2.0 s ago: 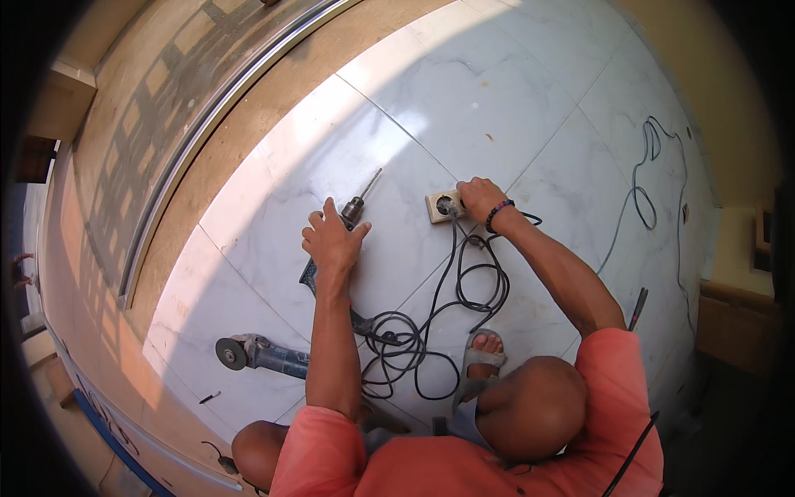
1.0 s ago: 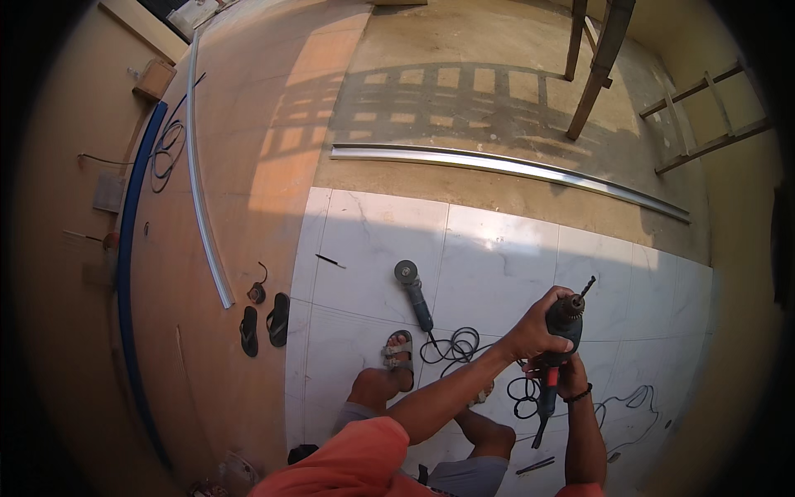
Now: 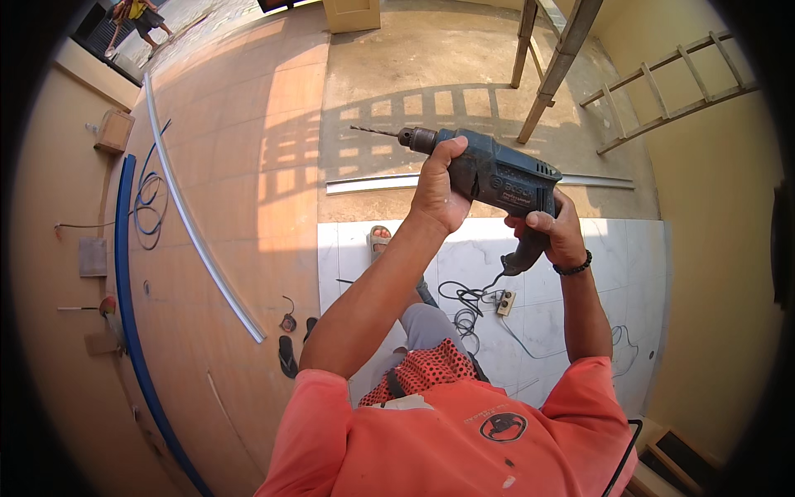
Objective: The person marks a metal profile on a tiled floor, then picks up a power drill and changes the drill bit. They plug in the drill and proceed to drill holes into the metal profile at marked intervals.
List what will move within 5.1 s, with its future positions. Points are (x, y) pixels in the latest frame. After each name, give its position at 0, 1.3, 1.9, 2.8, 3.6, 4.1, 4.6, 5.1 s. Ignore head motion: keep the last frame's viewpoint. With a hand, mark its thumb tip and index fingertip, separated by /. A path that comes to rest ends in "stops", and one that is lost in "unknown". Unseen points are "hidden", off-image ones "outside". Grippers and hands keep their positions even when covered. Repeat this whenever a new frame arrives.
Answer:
dark teal corded power drill: (494, 174) (356, 193) (355, 194) stops
left hand: (462, 140)/(469, 138) (356, 182)/(363, 194) (353, 185)/(358, 193) stops
right hand: (528, 219)/(521, 191) (352, 201)/(364, 184) (352, 203)/(362, 187) (351, 204)/(362, 188) stops

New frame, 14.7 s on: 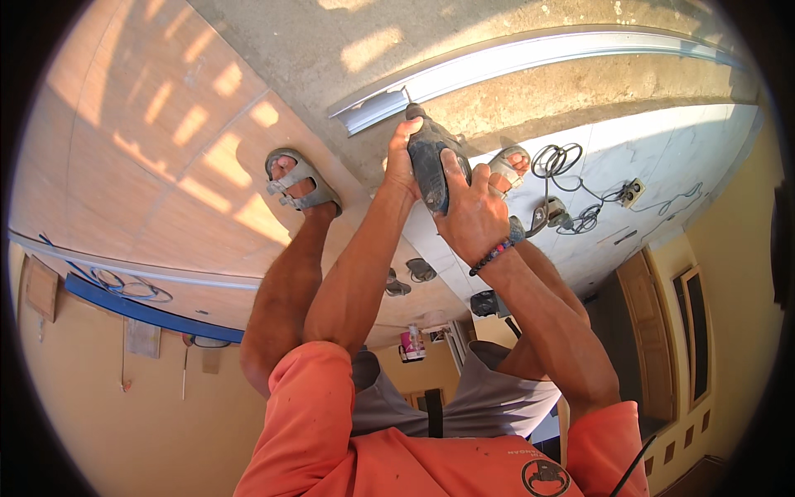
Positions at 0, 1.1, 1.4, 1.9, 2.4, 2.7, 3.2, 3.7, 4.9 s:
dark teal corded power drill: (434, 158) (433, 158) (432, 157) (431, 158) (433, 158) (429, 157) (430, 157) (427, 156) (510, 241)
left hand: (415, 118)/(443, 128) (410, 118)/(444, 126) (409, 119)/(444, 127) (409, 118)/(441, 127) (414, 116)/(439, 125) (414, 114)/(436, 124) (413, 114)/(440, 126) (406, 118)/(438, 126) (499, 191)/(502, 193)
right hand: (443, 213)/(448, 154) (451, 202)/(445, 154) (451, 201)/(445, 155) (449, 202)/(444, 155) (439, 209)/(449, 151) (437, 212)/(446, 151) (439, 211)/(446, 153) (446, 200)/(441, 154) (512, 291)/(540, 242)

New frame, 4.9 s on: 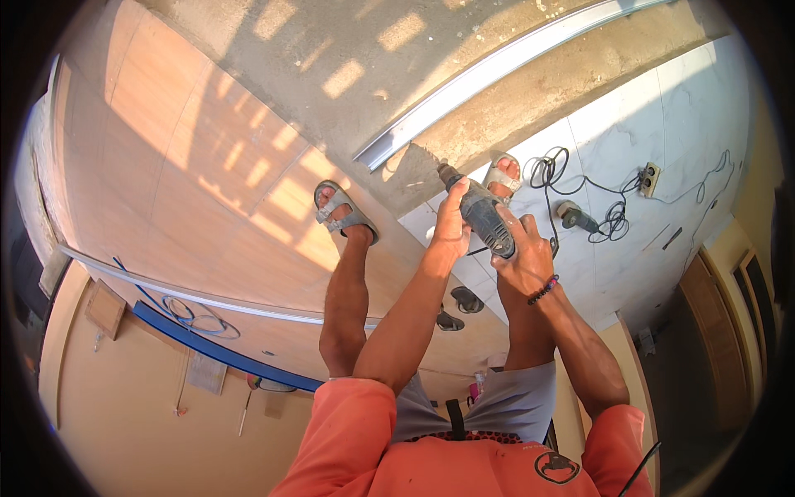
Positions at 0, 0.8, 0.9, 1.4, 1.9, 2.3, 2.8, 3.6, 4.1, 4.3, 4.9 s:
dark teal corded power drill: (483, 216) (625, 352) (625, 365) (643, 359) (684, 343) (671, 351) (633, 372) (581, 337) (543, 229) (506, 209) (442, 179)
left hand: (462, 179)/(476, 186) (243, 325)/(242, 318) (228, 334)/(228, 325) (263, 370)/(265, 356) (441, 419)/(425, 393) (418, 411)/(408, 392) (325, 398)/(327, 389) (301, 398)/(304, 383) (390, 275)/(377, 260) (413, 224)/(402, 215) (446, 209)/(444, 200)
right hand: (498, 260)/(501, 207) (600, 387)/(645, 359) (598, 398)/(642, 372) (620, 387)/(654, 363) (665, 370)/(690, 347) (657, 376)/(682, 351) (620, 400)/(652, 372) (593, 371)/(614, 331) (566, 272)/(570, 220) (534, 245)/(531, 194) (475, 220)/(462, 166)

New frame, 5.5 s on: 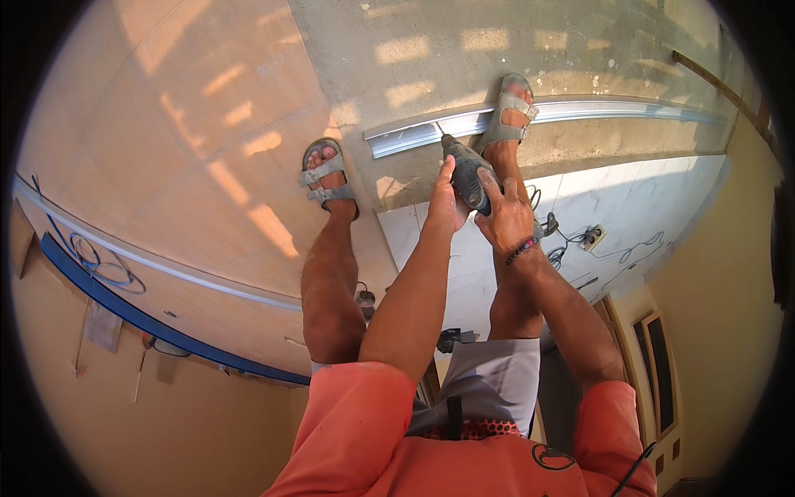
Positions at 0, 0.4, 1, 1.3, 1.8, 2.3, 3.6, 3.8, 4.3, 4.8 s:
dark teal corded power drill: (470, 176) (466, 186) (465, 182) (464, 182) (462, 183) (460, 181) (455, 185) stops
left hand: (448, 154)/(471, 160) (448, 156)/(468, 165) (447, 153)/(467, 161) (446, 152)/(469, 160) (444, 156)/(465, 162) (442, 152)/(465, 159) (434, 159)/(453, 164) stops
right hand: (483, 216)/(483, 169) (484, 222)/(470, 183) (483, 216)/(468, 179) (482, 215)/(466, 178) (481, 217)/(464, 183) (480, 206)/(462, 175) (473, 207)/(456, 178) stops

